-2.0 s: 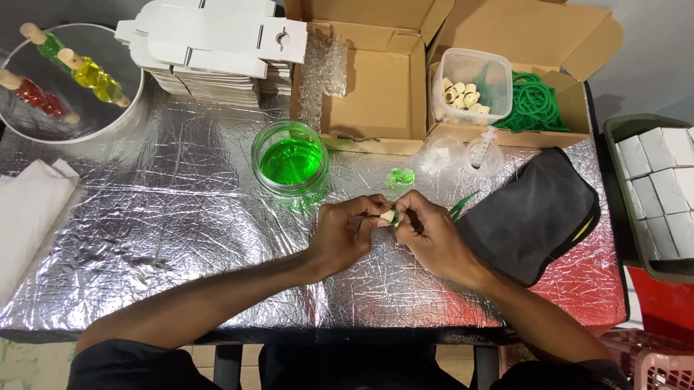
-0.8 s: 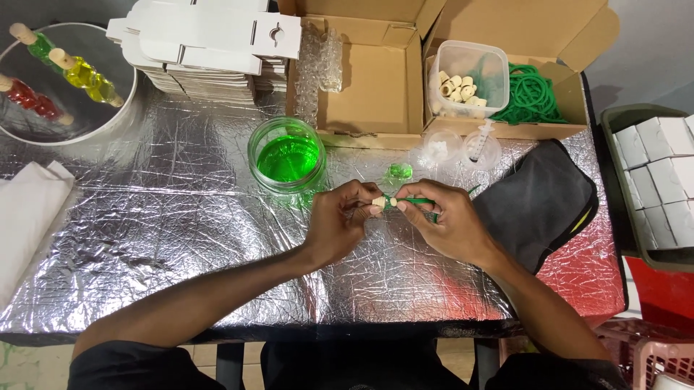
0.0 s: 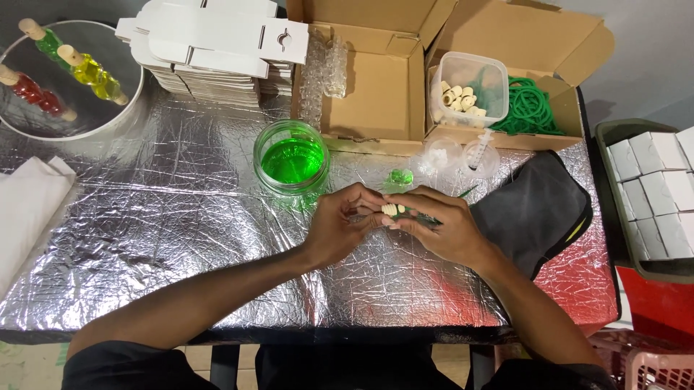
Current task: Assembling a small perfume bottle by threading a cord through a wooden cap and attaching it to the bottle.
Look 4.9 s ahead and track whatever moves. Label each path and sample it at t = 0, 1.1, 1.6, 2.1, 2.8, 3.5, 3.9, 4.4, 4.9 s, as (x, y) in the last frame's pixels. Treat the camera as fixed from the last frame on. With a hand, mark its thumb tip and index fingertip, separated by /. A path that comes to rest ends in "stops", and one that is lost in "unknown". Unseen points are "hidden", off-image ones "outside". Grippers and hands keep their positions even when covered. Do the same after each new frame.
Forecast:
wooden cap with green cord: (390, 209) (413, 181) (429, 180) (427, 191) (420, 187) (413, 193) stops
small green perfume bottle: (401, 178) (401, 178) (406, 180) (396, 194) (385, 194) stops
left hand: (389, 221)/(383, 205) (390, 214)/(387, 199) (390, 213)/(389, 200) (389, 216)/(378, 160) (376, 198)/(382, 180) (371, 193)/(384, 181) (375, 194)/(388, 182) (378, 199)/(388, 181) (380, 202)/(390, 182)
right hand: (397, 223)/(386, 199) (414, 186)/(405, 172) (418, 183)/(418, 172) (415, 195)/(409, 185) (420, 192)/(419, 175) (409, 204)/(410, 186) (410, 206)/(406, 190) stops

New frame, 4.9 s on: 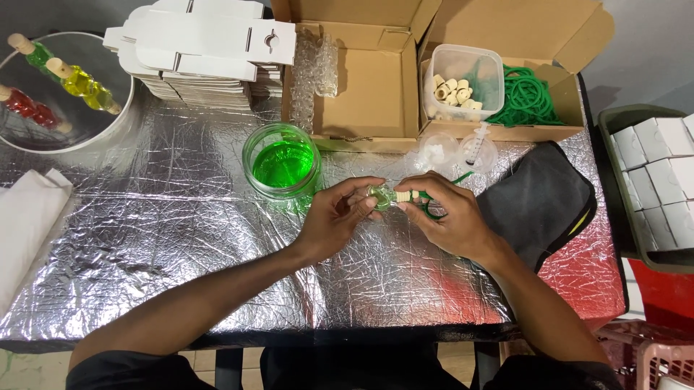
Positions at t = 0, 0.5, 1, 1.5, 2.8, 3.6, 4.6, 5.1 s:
wooden cap with green cord: (404, 196) (405, 198) (404, 201) (403, 201) (402, 210) (400, 211) (400, 205) (406, 203)
small green perfume bottle: (381, 197) (381, 199) (381, 200) (379, 200) (381, 208) (379, 207) (378, 203) (386, 212)
left hand: (372, 203)/(382, 182) (372, 203)/(381, 183) (373, 205)/(382, 183) (371, 207)/(381, 184) (378, 215)/(385, 190) (376, 224)/(385, 197) (377, 217)/(383, 190) (384, 230)/(390, 196)
right hand: (404, 204)/(398, 190) (402, 203)/(394, 188) (405, 206)/(394, 195) (403, 208)/(391, 196) (403, 216)/(390, 206) (401, 221)/(390, 207) (400, 218)/(391, 197) (406, 210)/(399, 198)

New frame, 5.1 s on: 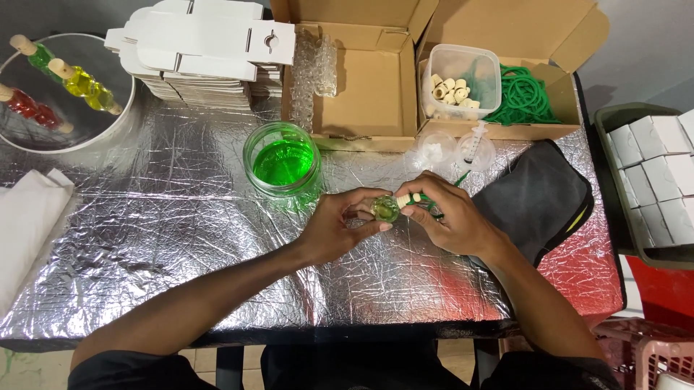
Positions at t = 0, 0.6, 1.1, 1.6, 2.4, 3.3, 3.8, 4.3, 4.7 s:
wooden cap with green cord: (404, 200) (403, 202) (404, 202) (406, 211) (400, 215) (406, 212) (405, 209) (405, 213) (400, 214)
small green perfume bottle: (385, 209) (383, 209) (384, 210) (388, 222) (382, 220) (391, 223) (389, 219) stops
left hand: (383, 227)/(389, 194) (383, 228)/(387, 197) (385, 229)/(388, 199) (367, 198)/(396, 208) (386, 237)/(374, 213) (383, 231)/(398, 199) (369, 206)/(394, 201) (379, 223)/(400, 209) (382, 244)/(394, 206)
right hand: (405, 207)/(397, 195) (400, 222)/(396, 185) (405, 212)/(398, 194) (409, 221)/(400, 203) stops

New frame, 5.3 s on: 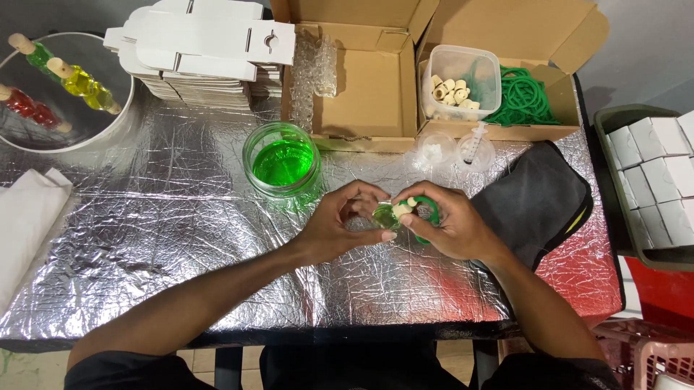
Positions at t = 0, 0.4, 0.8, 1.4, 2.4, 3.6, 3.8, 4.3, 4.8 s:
wooden cap with green cord: (402, 209) (401, 214) (402, 219) (406, 232) (404, 226) (395, 213) (392, 215) stops
small green perfume bottle: (385, 217) (385, 223) (386, 230) (387, 244) (388, 236) (387, 225) (384, 224) (382, 227) (380, 234)
left hand: (385, 236)/(383, 199) (367, 207)/(397, 216) (370, 217)/(398, 234) (375, 245)/(396, 246) (384, 239)/(396, 233) (383, 230)/(393, 227) (385, 236)/(392, 225) (389, 229)/(399, 218) (388, 227)/(395, 219)
right hand: (405, 221)/(396, 202) (406, 224)/(395, 209) (402, 229)/(393, 213) (402, 244)/(400, 228) (399, 235)/(398, 222) (407, 211)/(398, 195) (403, 207)/(395, 197) (405, 207)/(395, 200) (407, 213)/(401, 206)

